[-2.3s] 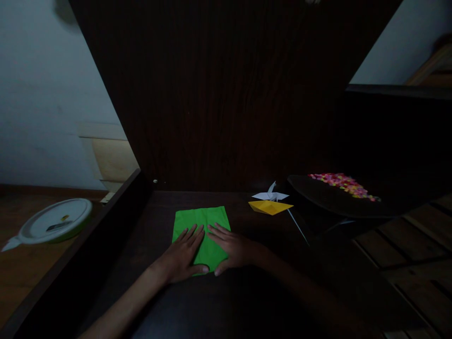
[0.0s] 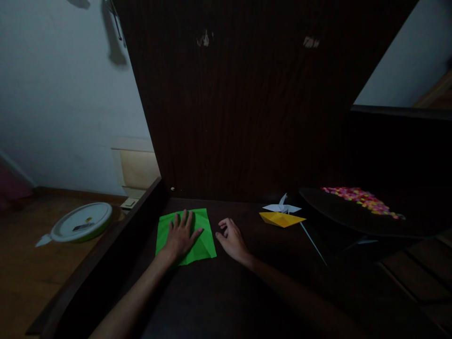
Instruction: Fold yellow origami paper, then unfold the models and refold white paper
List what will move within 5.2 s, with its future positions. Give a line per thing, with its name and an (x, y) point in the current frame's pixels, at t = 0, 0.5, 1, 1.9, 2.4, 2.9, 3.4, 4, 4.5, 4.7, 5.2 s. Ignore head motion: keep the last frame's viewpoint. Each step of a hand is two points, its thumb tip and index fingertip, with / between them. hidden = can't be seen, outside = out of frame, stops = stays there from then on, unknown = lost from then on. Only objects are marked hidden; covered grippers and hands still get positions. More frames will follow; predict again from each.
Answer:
green paper sheet: (185, 235) (181, 237) (182, 236) (187, 237) (177, 230) (176, 223) (177, 219) stops
yellow origami paper: (282, 219) (282, 219) (282, 219) (282, 219) (282, 219) (280, 219) (281, 219) (281, 219) (282, 219) (282, 219) (271, 213)
left hand: (202, 229)/(193, 215) (200, 240)/(196, 217) (188, 261)/(197, 248) (193, 235)/(188, 219) (200, 219)/(183, 211) (198, 207)/(175, 201) (198, 205)/(176, 200) (198, 204)/(177, 200) (199, 203)/(178, 198) (200, 203)/(178, 198) (196, 197)/(187, 192)
right hand: (219, 234)/(219, 228) (213, 237)/(215, 225) (223, 228)/(224, 227) (204, 255)/(199, 248) (263, 229)/(259, 228) (291, 222)/(287, 219) (283, 226)/(281, 223) (285, 228)/(285, 221) (286, 228)/(286, 221) (285, 227)/(283, 221) (279, 223)/(274, 223)

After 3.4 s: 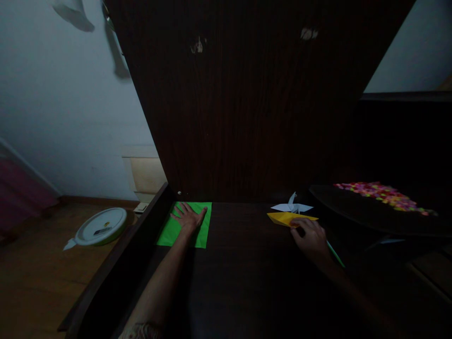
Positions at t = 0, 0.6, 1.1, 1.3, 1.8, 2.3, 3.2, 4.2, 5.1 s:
yellow origami paper: (290, 219) (291, 219) (292, 219) (292, 219) (280, 214) (253, 231) (245, 235) (245, 237) (241, 235)
left hand: (205, 208)/(183, 204) (205, 207)/(184, 203) (206, 206)/(185, 201) (206, 206)/(184, 201) (201, 201)/(194, 196) (206, 212)/(196, 205) (239, 228)/(241, 230) (239, 231)/(241, 222) (239, 232)/(238, 231)
right hand: (293, 227)/(290, 224) (295, 229)/(294, 222) (296, 229)/(295, 221) (295, 228)/(292, 221) (288, 224)/(283, 224) (264, 243)/(257, 243) (261, 241)/(253, 241) (252, 220)/(254, 223) (255, 213)/(259, 217)

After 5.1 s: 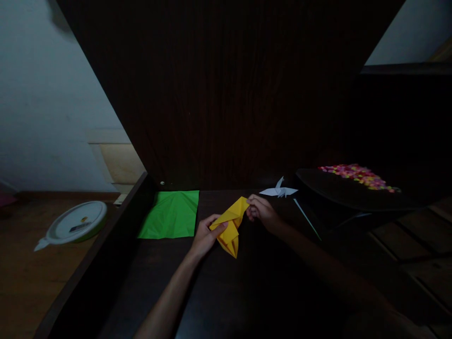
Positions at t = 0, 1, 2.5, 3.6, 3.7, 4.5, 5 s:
yellow origami paper: (230, 225) (215, 213) (219, 223) (238, 214) (239, 213) (242, 208) (245, 208)
left hand: (228, 223)/(228, 221) (212, 213)/(211, 214) (211, 214)/(206, 212) (230, 228)/(225, 226) (234, 233)/(228, 230) (230, 230)/(233, 230) (229, 227)/(230, 229)
right hand: (245, 201)/(249, 206) (230, 220)/(235, 227) (243, 201)/(242, 202) (242, 204)/(243, 201) (242, 203)/(244, 201) (245, 201)/(246, 198) (246, 200)/(247, 195)

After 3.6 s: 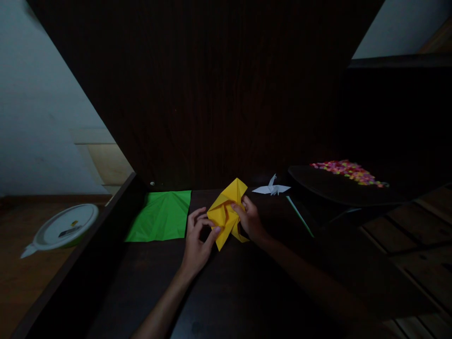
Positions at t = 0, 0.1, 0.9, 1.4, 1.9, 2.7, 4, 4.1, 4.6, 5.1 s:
yellow origami paper: (227, 214) (229, 213) (232, 208) (235, 207) (233, 210) (233, 211) (243, 242) (241, 246) (232, 243) (227, 232)
left hand: (219, 229)/(214, 226) (223, 233)/(217, 231) (220, 231)/(223, 231) (218, 228)/(219, 230) (210, 224)/(210, 225) unknown
right hand: (231, 203)/(233, 201) (232, 202)/(234, 201) (235, 200)/(237, 197) (237, 199)/(238, 194) (237, 202)/(237, 198) (244, 201)/(243, 196) (251, 213)/(252, 225) (250, 215)/(250, 226) (251, 215)/(247, 220) (265, 210)/(257, 214)

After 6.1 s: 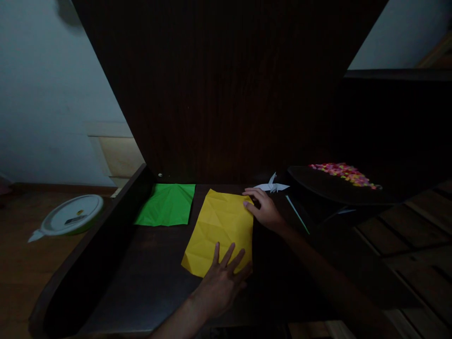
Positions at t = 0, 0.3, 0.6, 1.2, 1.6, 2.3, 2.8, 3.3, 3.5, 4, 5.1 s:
yellow origami paper: (220, 231) (227, 226) (225, 231) (232, 231) (230, 230) (228, 229) (229, 231) (228, 230) (228, 228) (229, 227) (228, 219)
left hand: (241, 281)/(256, 265) (224, 245)/(229, 227) (193, 228)/(185, 217) (225, 246)/(231, 240) (250, 267)/(245, 234) (217, 263)/(222, 237) (214, 265)/(220, 239) (214, 260)/(212, 239) (210, 255)/(206, 238) (208, 244)/(206, 233) (207, 241)/(206, 236)
right hand: (245, 200)/(243, 195) (271, 188)/(266, 179) (245, 208)/(239, 192) (229, 231)/(224, 214) (233, 214)/(226, 204) (246, 278)/(236, 240) (247, 269)/(237, 241) (248, 264)/(245, 237) (250, 259)/(248, 232) (254, 243)/(254, 226) (255, 240)/(253, 236)

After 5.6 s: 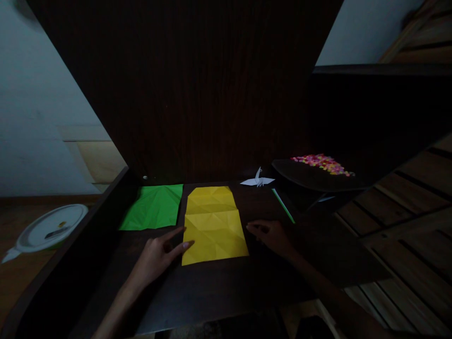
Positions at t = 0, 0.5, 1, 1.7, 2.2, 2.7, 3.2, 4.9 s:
green paper sheet: (154, 207) (154, 207) (154, 207) (154, 207) (154, 207) (154, 207) (154, 207) (181, 211)
left hand: (189, 243)/(185, 228) (196, 193)/(198, 187) (202, 194)/(201, 192) (195, 182)/(190, 179) (195, 186)/(196, 185) (196, 190)/(194, 185) (190, 188)/(190, 185) (202, 203)/(194, 209)
right hand: (248, 226)/(246, 225) (230, 192)/(227, 183) (225, 193)/(224, 185) (231, 182)/(231, 177) (232, 181)/(230, 179) (230, 185)/(228, 183) (227, 192)/(227, 188) unknown

